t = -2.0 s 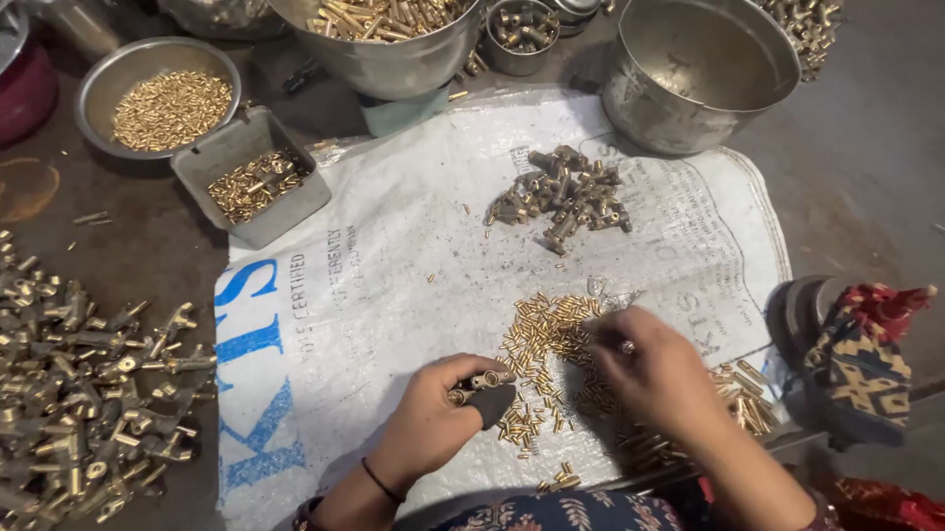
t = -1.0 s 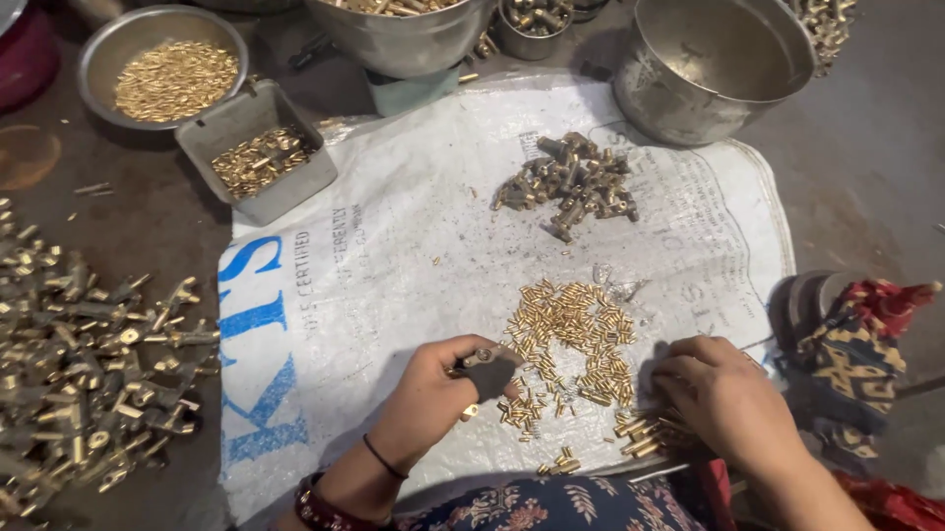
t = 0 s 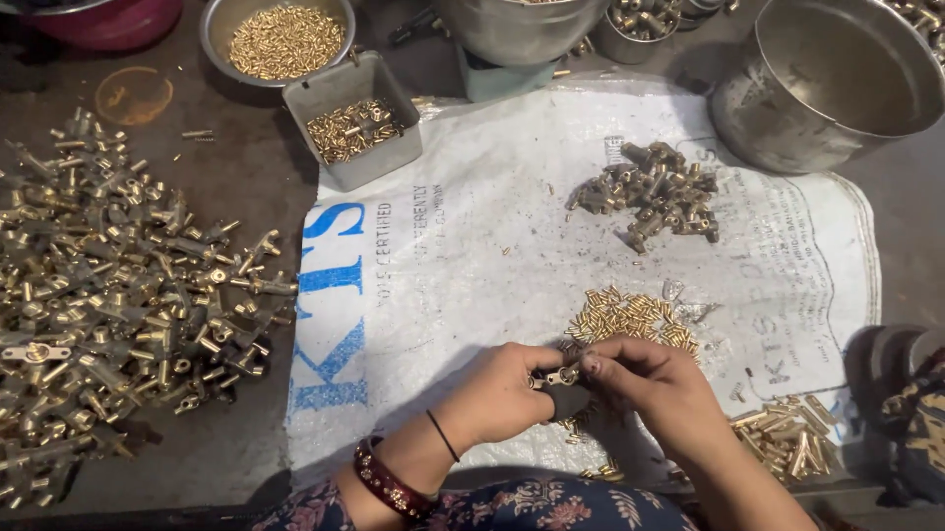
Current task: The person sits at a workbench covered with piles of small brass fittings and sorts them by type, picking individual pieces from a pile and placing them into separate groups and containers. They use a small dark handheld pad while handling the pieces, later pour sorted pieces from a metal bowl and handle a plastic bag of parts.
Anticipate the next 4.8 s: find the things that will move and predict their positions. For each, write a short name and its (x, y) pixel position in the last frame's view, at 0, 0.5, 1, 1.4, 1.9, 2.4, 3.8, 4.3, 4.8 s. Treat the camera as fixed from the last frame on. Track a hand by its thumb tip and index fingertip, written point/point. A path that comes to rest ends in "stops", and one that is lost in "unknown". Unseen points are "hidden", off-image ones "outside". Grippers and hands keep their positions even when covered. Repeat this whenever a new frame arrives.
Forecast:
small dark pad: (569, 398) (554, 357) (521, 315) (518, 312) (545, 340) (535, 350) (545, 346) (550, 359) (534, 347)
handful of brass fittings: (557, 378) (528, 381) (517, 365) (515, 366) (520, 356) (523, 321) (523, 353) (526, 355) (521, 334)
left hand: (579, 400)/(577, 386) (556, 361)/(563, 368) (530, 308)/(545, 344) (522, 315)/(544, 328) (545, 338)/(552, 337) (526, 336)/(535, 283) (550, 346)/(560, 342) (551, 360)/(566, 343) (547, 340)/(556, 324)
right hand: (598, 368)/(585, 362) (618, 315)/(612, 303) (584, 296)/(594, 282) (543, 349)/(550, 332) (626, 254)/(629, 230) (571, 298)/(569, 275) (614, 412)/(615, 382) (750, 364)/(752, 335) (626, 407)/(599, 371)

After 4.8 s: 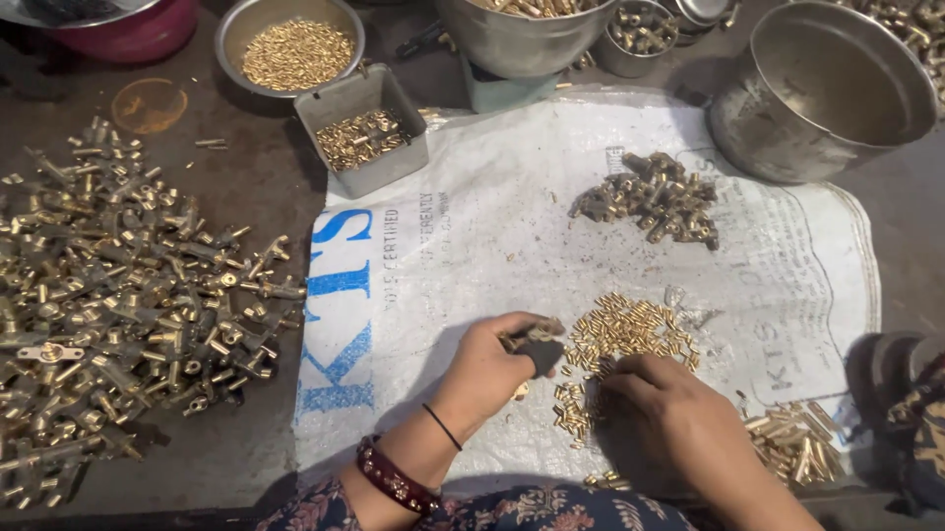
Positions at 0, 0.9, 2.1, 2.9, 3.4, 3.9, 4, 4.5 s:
small dark pad: (542, 355) (548, 373) (561, 366) (568, 382) (573, 374) (525, 314) (522, 313) (531, 322)
handful of brass fittings: (529, 342) (540, 347) (538, 354) (558, 361) (547, 395) (528, 362) (526, 362) (528, 373)
left hand: (555, 348)/(564, 333) (547, 366)/(562, 338) (572, 362)/(575, 356) (565, 385)/(573, 358) (579, 375)/(579, 387) (535, 301)/(559, 346) (531, 302)/(554, 342) (532, 319)/(553, 326)
right hand: (634, 415)/(606, 379) (576, 364)/(569, 345) (632, 410)/(638, 381) (610, 337)/(599, 326) (594, 387)/(584, 361) (625, 297)/(623, 285) (618, 307)/(625, 295) (560, 355)/(564, 333)

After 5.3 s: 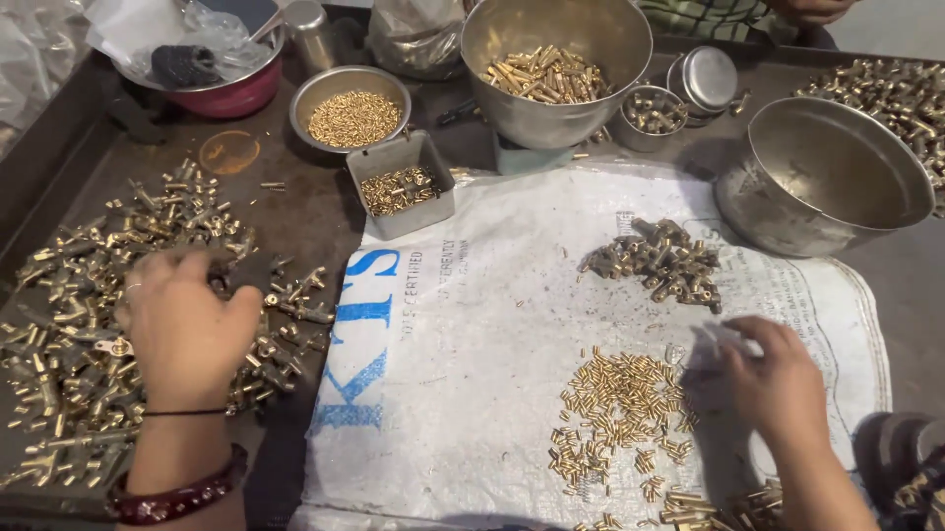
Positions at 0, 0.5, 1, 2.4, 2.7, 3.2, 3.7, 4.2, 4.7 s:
small dark pad: (251, 274) (548, 379) (532, 396) (559, 461) (540, 398) (556, 421) (568, 452) (540, 384) (526, 363)
handful of brass fittings: hidden hidden (527, 375) (559, 433) (531, 384) (552, 403) (568, 421) (535, 411) (528, 405)
left hand: (244, 290)/(221, 253) (557, 378)/(576, 391) (541, 391)/(541, 345) (560, 460)/(572, 442) (538, 415)/(561, 393) (548, 428)/(574, 406) (563, 449)/(573, 436) (549, 384)/(558, 412) (525, 370)/(544, 387)
right hand: (723, 350)/(733, 329) (637, 374)/(638, 340) (596, 498)/(587, 458) (582, 448)/(581, 433) (757, 467)/(773, 455) (689, 417)/(691, 368) (600, 413)/(593, 394) (598, 354)/(600, 338) (547, 400)/(547, 384)

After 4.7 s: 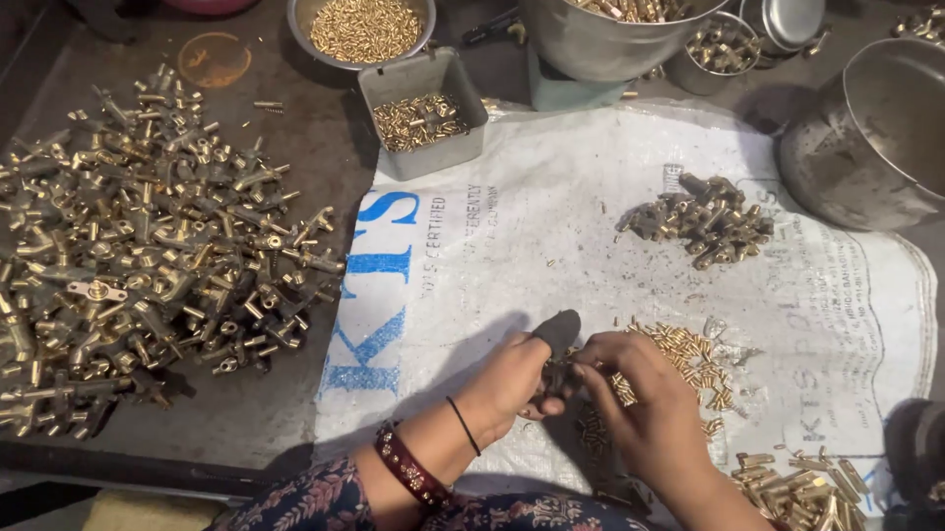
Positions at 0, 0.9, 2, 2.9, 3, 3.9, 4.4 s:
small dark pad: (557, 332) (562, 341) (577, 346) (581, 397) (593, 407) (583, 401) (580, 399)
handful of brass fittings: (555, 376) (554, 387) (560, 378) (580, 374) (582, 383) (572, 381) (573, 379)
left hand: (555, 339)/(574, 359) (563, 343)/(579, 364) (574, 335)/(584, 363) (590, 391)/(604, 377) (592, 405)/(603, 396) (580, 410)/(601, 391) (584, 401)/(603, 387)
right hand: (584, 377)/(586, 360) (583, 390)/(585, 373) (647, 274)/(645, 257) (634, 470)/(636, 439) (642, 445)/(646, 418) (710, 405)/(708, 382) (746, 454)/(756, 435)

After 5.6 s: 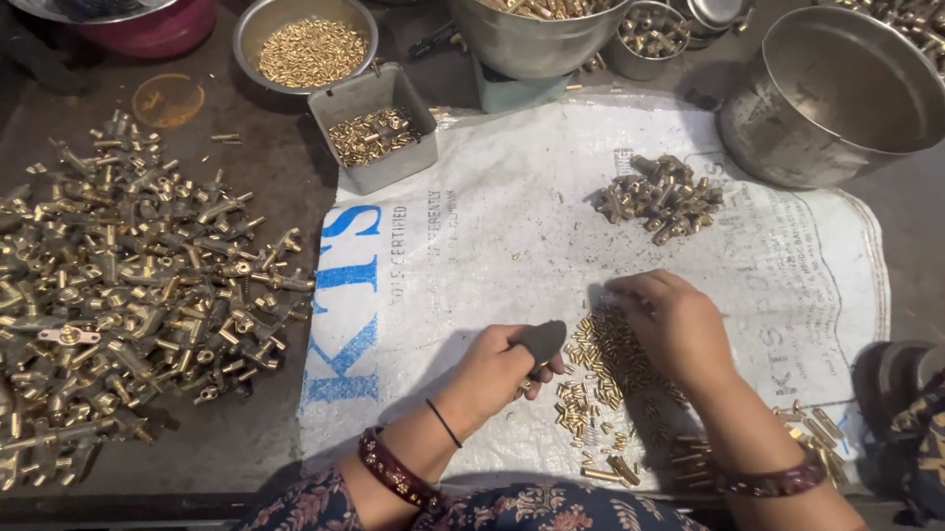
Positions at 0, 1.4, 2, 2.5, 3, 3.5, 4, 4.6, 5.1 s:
small dark pad: (542, 341) (533, 334) (545, 348) (569, 399) (551, 359) (563, 392) (570, 406) (545, 348) (517, 314)
handful of brass fittings: (534, 375) (530, 367) (526, 331) (562, 371) (534, 342) (551, 374) (560, 382) (527, 384) (520, 365)
left hand: (552, 343)/(560, 368) (540, 321)/(557, 355) (546, 347)/(548, 338) (560, 391)/(575, 360) (569, 359)/(574, 336) (559, 391)/(578, 376) (569, 405)/(576, 387) (557, 352)/(568, 367) (529, 317)/(545, 353)
right hand: (624, 306)/(619, 288) (685, 235)/(697, 227) (580, 415)/(583, 389) (598, 376)/(601, 357) (631, 419)/(622, 406) (625, 382)/(614, 360) (601, 371)/(590, 359) (617, 314)/(611, 297) (579, 343)/(574, 328)

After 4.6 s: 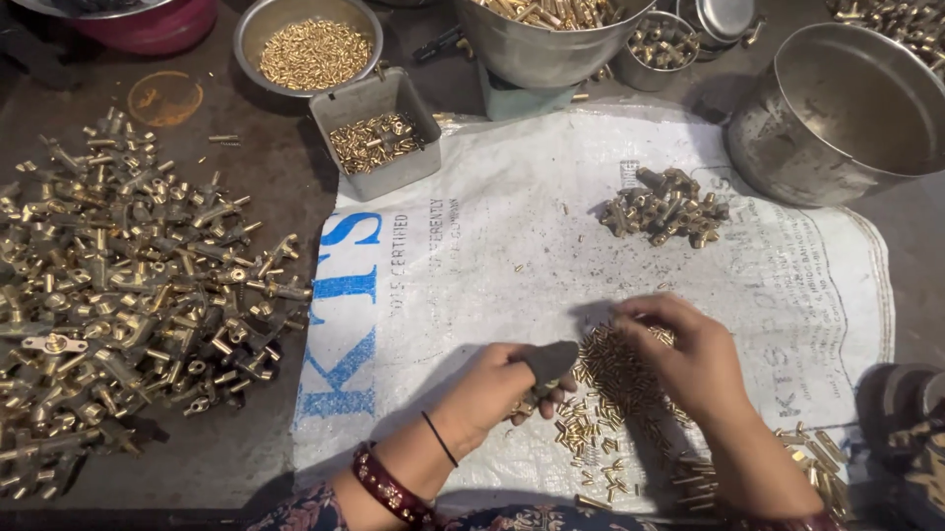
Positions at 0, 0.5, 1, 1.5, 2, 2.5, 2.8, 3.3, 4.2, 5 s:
small dark pad: (551, 361) (524, 327) (534, 339) (545, 346) (554, 348) (514, 317) (513, 320) (511, 325) (586, 362) (582, 360)
handful of brass fittings: (532, 398) (525, 379) (525, 390) (529, 394) (542, 387) (508, 340) (232, 259) hidden hidden hidden
small heap of dark brass fittings: (664, 208) (664, 208) (664, 208) (664, 208) (657, 198) (614, 235) (591, 255) (597, 270) stops
brass fitting: hidden hidden hidden hidden hidden hidden hidden hidden (603, 331) (569, 340)
left hand: (563, 367)/(573, 382) (536, 331)/(551, 367) (543, 330)/(553, 366) (549, 341)/(560, 372) (560, 346)/(570, 384) (518, 320)/(534, 333) (279, 275)/(249, 245) (506, 339)/(506, 293) (577, 366)/(582, 332) (586, 360)/(581, 344)
right hand: (624, 330)/(619, 312) (586, 359)/(581, 343) (558, 376)/(563, 362) (562, 384)/(570, 373) (659, 187)/(691, 165) (605, 238)/(611, 212) (593, 261)/(602, 232) (634, 313)/(644, 272) (647, 349)/(646, 313) (639, 473)/(628, 446)

